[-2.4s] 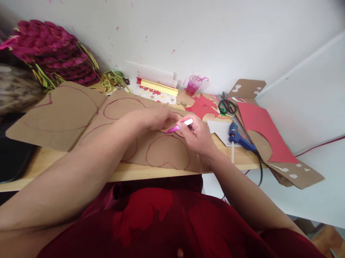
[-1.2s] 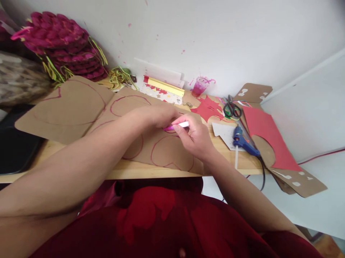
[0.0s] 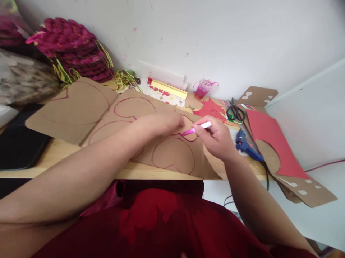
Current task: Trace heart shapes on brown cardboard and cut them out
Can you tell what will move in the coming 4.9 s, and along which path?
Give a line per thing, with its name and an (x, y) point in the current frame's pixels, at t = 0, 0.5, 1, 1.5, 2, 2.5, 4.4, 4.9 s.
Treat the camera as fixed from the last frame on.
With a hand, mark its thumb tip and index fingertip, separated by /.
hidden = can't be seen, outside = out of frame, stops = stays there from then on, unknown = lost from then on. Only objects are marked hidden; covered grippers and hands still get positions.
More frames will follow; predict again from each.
pink and white marker: (196, 129) (186, 108) (167, 118) (162, 115) (167, 107) (170, 107) (160, 114) (225, 125)
cardboard heart template: hidden (179, 124) (173, 127) (176, 127) (179, 127) (180, 126) hidden (184, 127)
right hand: (195, 126)/(197, 129) (184, 102)/(187, 107) (162, 115)/(167, 120) (157, 112)/(164, 115) (164, 102)/(171, 105) (167, 101)/(175, 105) (157, 111)/(162, 114) (231, 124)/(228, 122)

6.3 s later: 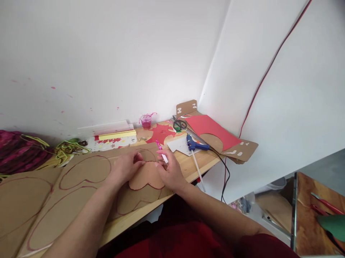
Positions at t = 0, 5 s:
pink and white marker: (162, 152) (174, 114)
cardboard heart template: (147, 175) (160, 129)
right hand: (156, 164)/(157, 153) (168, 120)/(169, 116)

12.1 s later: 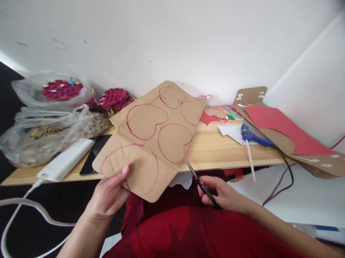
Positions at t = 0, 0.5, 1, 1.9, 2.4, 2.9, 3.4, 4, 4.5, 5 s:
brown cardboard sheet with traced hearts: (154, 136) (145, 113) (141, 111) (146, 117) (147, 116) (146, 117) (141, 113) (143, 116) (150, 123) (148, 125)
black-handled scissors: (202, 184) (189, 175) (191, 168) (188, 170) (190, 167) (183, 164) (176, 153) (173, 154) (183, 160) (175, 157)
left hand: (130, 166)/(127, 150) (130, 141)/(123, 130) (124, 142)/(117, 133) (136, 147)/(132, 138) (140, 147)/(133, 139) (138, 147)/(129, 137) (136, 145)/(124, 135) (136, 147)/(130, 140) (144, 153)/(136, 141) (141, 155)/(131, 141)
right hand: (199, 200)/(204, 195) (180, 191)/(184, 181) (182, 174)/(186, 176) (177, 172)/(184, 178) (178, 170)/(191, 179) (170, 166)/(184, 177) (162, 152)/(176, 164) (161, 154)/(176, 162) (172, 150)/(178, 175) (163, 159)/(180, 171)

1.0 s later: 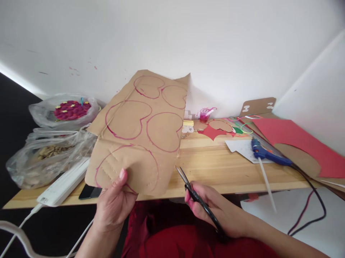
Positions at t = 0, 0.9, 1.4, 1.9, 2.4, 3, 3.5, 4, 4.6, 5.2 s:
brown cardboard sheet with traced hearts: (143, 131) (149, 137) (149, 136) (148, 137) (143, 133) (145, 135) (152, 143) (151, 144) (152, 150) (159, 150)
black-handled scissors: (197, 199) (194, 200) (195, 196) (188, 191) (180, 177) (176, 177) (188, 187) (179, 181) (187, 189) (204, 198)
left hand: (124, 167)/(118, 155) (136, 172)/(133, 160) (141, 172)/(134, 160) (139, 172)/(131, 159) (137, 170)/(126, 156) (137, 170)/(132, 160) (145, 178)/(138, 162) (142, 180)/(132, 161) (143, 182)/(140, 169) (145, 199)/(139, 177)
right hand: (186, 209)/(192, 206) (181, 205)/(189, 208) (182, 202)/(197, 210) (173, 195)/(189, 205) (165, 177)/(180, 189) (163, 178)/(180, 185) (175, 177)/(183, 204) (165, 185)/(185, 198) (176, 184)/(182, 208) (189, 187)/(200, 230)

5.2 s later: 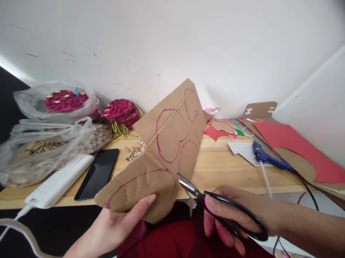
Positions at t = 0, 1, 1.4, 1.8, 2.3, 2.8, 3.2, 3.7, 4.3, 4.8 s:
brown cardboard sheet with traced hearts: (164, 150) (162, 149) (166, 155) (169, 155) (196, 156) (168, 163) (164, 167) (161, 166) (157, 163) (153, 162)
black-handled scissors: (216, 204) (190, 187) (198, 193) (203, 198) (217, 211) (210, 207) (202, 199) (194, 196) (187, 192) (181, 190)
left hand: (151, 203)/(143, 179) (150, 181)/(143, 163) (146, 185)/(144, 167) (150, 189)/(149, 171) (156, 199)/(156, 181) (143, 195)/(145, 175) (137, 196)/(142, 178) (132, 196)/(137, 177) (130, 197)/(134, 175) (124, 192)/(130, 171)
right hand: (201, 193)/(209, 236) (175, 186)/(190, 201) (193, 177)/(191, 211) (195, 183)/(199, 221) (211, 196)/(208, 241) (208, 203)/(207, 236) (197, 204)/(201, 220) (183, 194)/(195, 216) (173, 184)/(184, 213) (163, 200)/(184, 202)

